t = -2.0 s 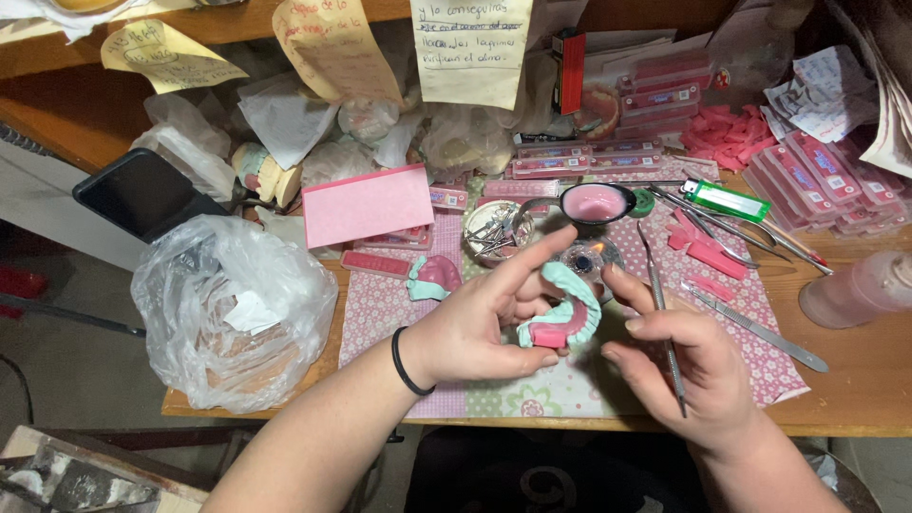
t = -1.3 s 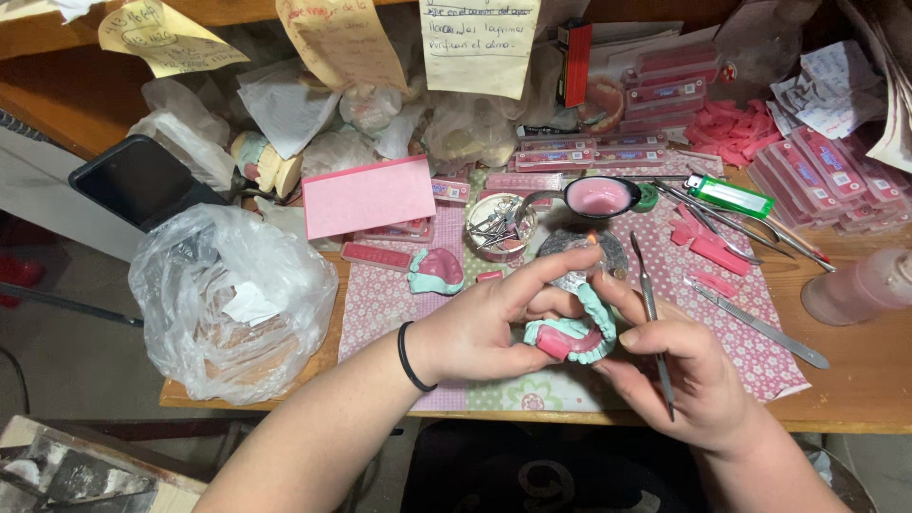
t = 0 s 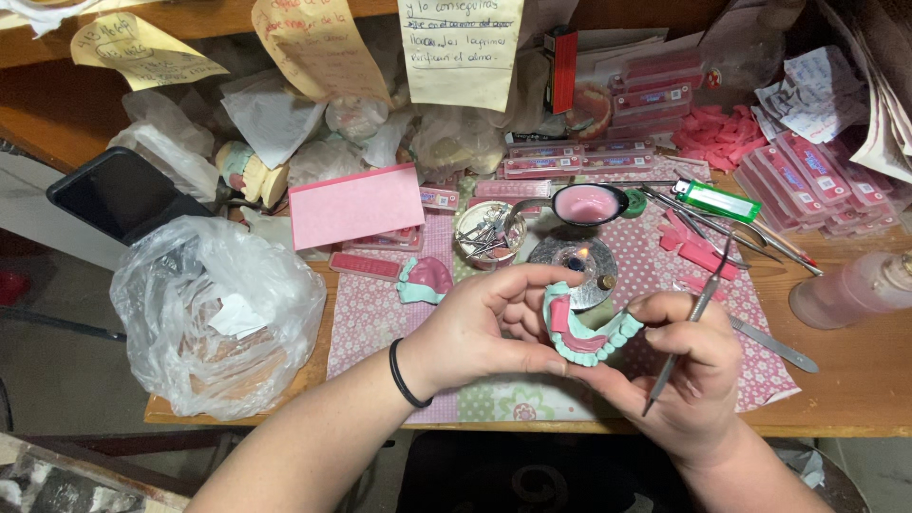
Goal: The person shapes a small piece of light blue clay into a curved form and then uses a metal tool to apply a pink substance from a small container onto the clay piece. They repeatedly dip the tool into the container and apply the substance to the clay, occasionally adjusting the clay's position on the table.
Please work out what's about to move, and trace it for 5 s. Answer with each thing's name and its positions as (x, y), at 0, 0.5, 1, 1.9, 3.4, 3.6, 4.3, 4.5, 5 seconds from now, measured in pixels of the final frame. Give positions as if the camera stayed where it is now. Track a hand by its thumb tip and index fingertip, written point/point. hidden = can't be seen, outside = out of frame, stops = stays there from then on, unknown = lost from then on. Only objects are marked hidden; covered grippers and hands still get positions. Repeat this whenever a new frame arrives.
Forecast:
light blue curved dental cast: (587, 339) (567, 310) (531, 276) stops
curved pink wax rim: (567, 328) (561, 301) (542, 276) stops
metal wax spatula: (691, 322) (655, 320) (659, 314) (662, 300) (662, 300) (661, 299) (661, 299) (671, 319) (615, 336)
left hand: (563, 371)/(579, 283) (573, 349)/(590, 255) (517, 304)/(531, 234) (518, 300)/(533, 238) (522, 303)/(532, 240) stops
right hand: (583, 378)/(662, 342) (580, 354)/(634, 333) (652, 314)/(636, 266) (661, 294)/(640, 284) (661, 296)/(639, 283) (662, 296)/(639, 282) (661, 296)/(639, 283) (660, 318)/(640, 295) (615, 347)/(591, 321)

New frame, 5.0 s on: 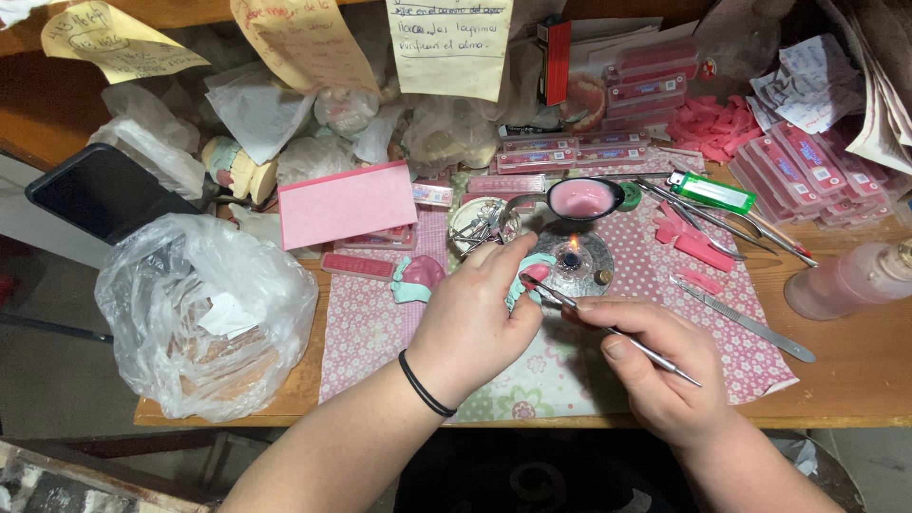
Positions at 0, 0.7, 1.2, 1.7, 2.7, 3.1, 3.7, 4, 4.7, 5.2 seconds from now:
metal wax spatula: (613, 331) (618, 324) (630, 321) (639, 318) (618, 330) (613, 329) (619, 333) (623, 332) (629, 324) (614, 331)
right hand: (614, 342)/(588, 316) (618, 334)/(593, 311) (629, 327)/(602, 305) (641, 322)/(612, 303) (617, 340)/(592, 315) (612, 339)/(588, 313) (619, 345)/(594, 318) (623, 343)/(599, 317) (627, 331)/(604, 308) (611, 341)/(590, 315)

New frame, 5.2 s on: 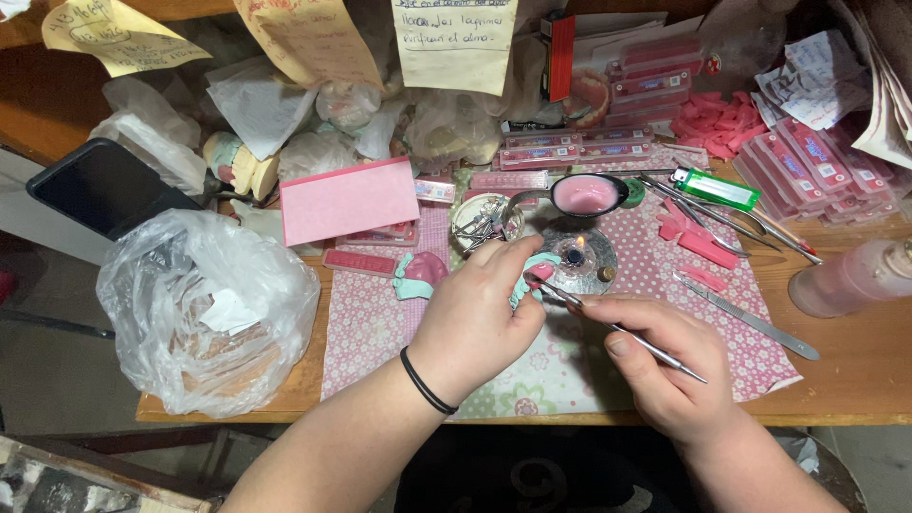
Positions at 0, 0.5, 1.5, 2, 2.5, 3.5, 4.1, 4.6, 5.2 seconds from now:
metal wax spatula: (617, 328) (634, 325) (698, 247) (706, 251) (738, 287) (748, 331) stops
right hand: (615, 338)/(593, 312) (633, 333)/(609, 308) (686, 244)/(675, 226) (696, 251)/(685, 232) (726, 283)/(728, 270) (748, 332)/(729, 310) (743, 334)/(726, 312) stops

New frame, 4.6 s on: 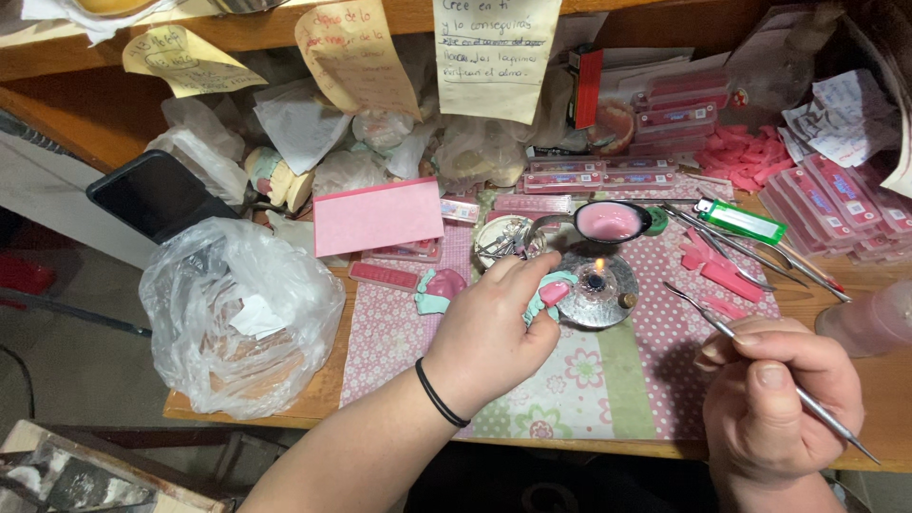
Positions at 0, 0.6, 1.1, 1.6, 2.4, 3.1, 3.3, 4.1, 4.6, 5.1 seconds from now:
light blue curved dental cast: (540, 292) (540, 292) (544, 303) (566, 355) (576, 370) (497, 341) (499, 360) stops
curved pink wax rim: (554, 291) (555, 291) (564, 304) (596, 354) (599, 370) (627, 346) (626, 344) (565, 287) stops
metal wax spatula: (768, 369) (768, 370) (703, 346) (661, 356) (645, 359) (679, 328) (675, 325) (685, 314) (685, 304) (687, 303)
left hand: (541, 319)/(555, 256) (541, 317)/(556, 256) (547, 330)/(583, 281) (575, 378)/(608, 340) (593, 413)/(616, 353) (496, 329)/(488, 302) (539, 331)/(531, 294) (542, 276)/(558, 267) stops
right hand: (765, 369)/(749, 347) (765, 367)/(749, 345) (688, 368)/(667, 346) (602, 380)/(633, 370) (595, 390)/(627, 377) (617, 353)/(660, 328) (614, 352)/(657, 330) (687, 304)/(651, 276) (679, 295)/(658, 286) (697, 291)/(661, 284)

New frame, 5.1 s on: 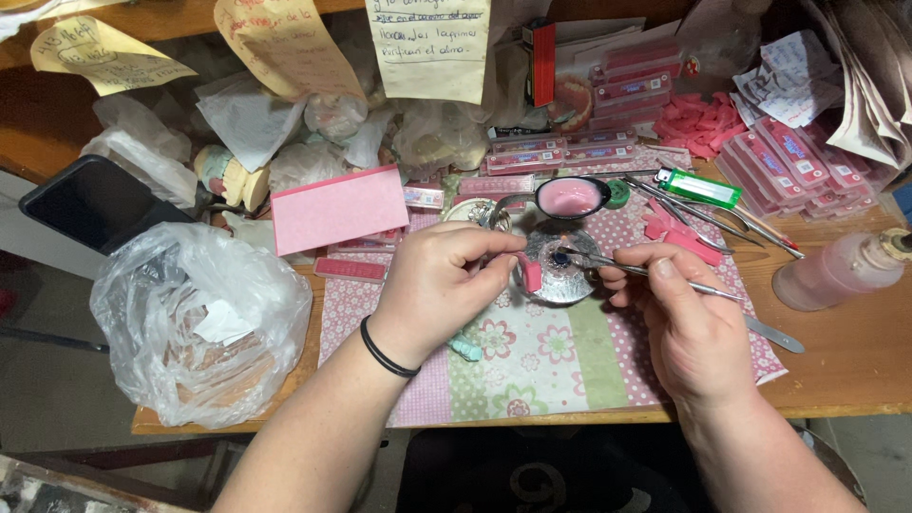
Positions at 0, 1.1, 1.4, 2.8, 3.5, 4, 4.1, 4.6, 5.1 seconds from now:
metal wax spatula: (648, 274) (643, 295) (644, 295) (648, 294) (646, 296) (645, 299) (648, 296) (664, 283) (674, 241)
left hand: (510, 257)/(521, 246) (513, 260)/(531, 256) (515, 263)/(533, 258) (517, 264)/(532, 261) (516, 264)/(532, 259) (515, 263)/(533, 260) (515, 264)/(534, 260) (518, 263)/(534, 259) (506, 253)/(526, 240)
right hand: (656, 261)/(623, 257) (649, 287)/(615, 281) (644, 289)/(614, 281) (659, 285)/(624, 278) (655, 290)/(623, 282) (651, 292)/(622, 284) (655, 289)/(626, 281) (654, 274)/(627, 263) (669, 235)/(652, 219)

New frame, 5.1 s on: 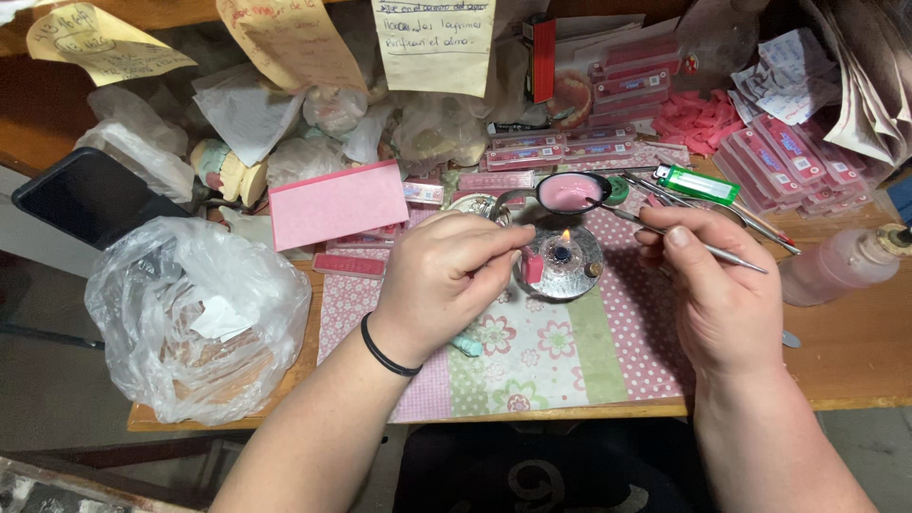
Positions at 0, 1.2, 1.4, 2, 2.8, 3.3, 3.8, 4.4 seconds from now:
curved pink wax rim: (533, 265) (525, 275) (527, 275) (529, 270) (532, 262) (532, 267) (528, 282) (526, 283)
metal wax spatula: (675, 237) (610, 322) (610, 330) (630, 312) (683, 245) (649, 264) stops
left hand: (509, 248)/(529, 234) (523, 259)/(528, 248) (523, 260)/(528, 247) (507, 248)/(518, 248) (501, 244)/(518, 247) (516, 252)/(522, 237) (516, 275)/(513, 263) (516, 274)/(508, 264)
right hand: (670, 230)/(653, 214) (595, 330)/(581, 311) (590, 335)/(576, 314) (624, 318)/(605, 296) (677, 240)/(664, 228) (643, 261)/(632, 250) (649, 252)/(630, 246) (655, 254)/(635, 250)

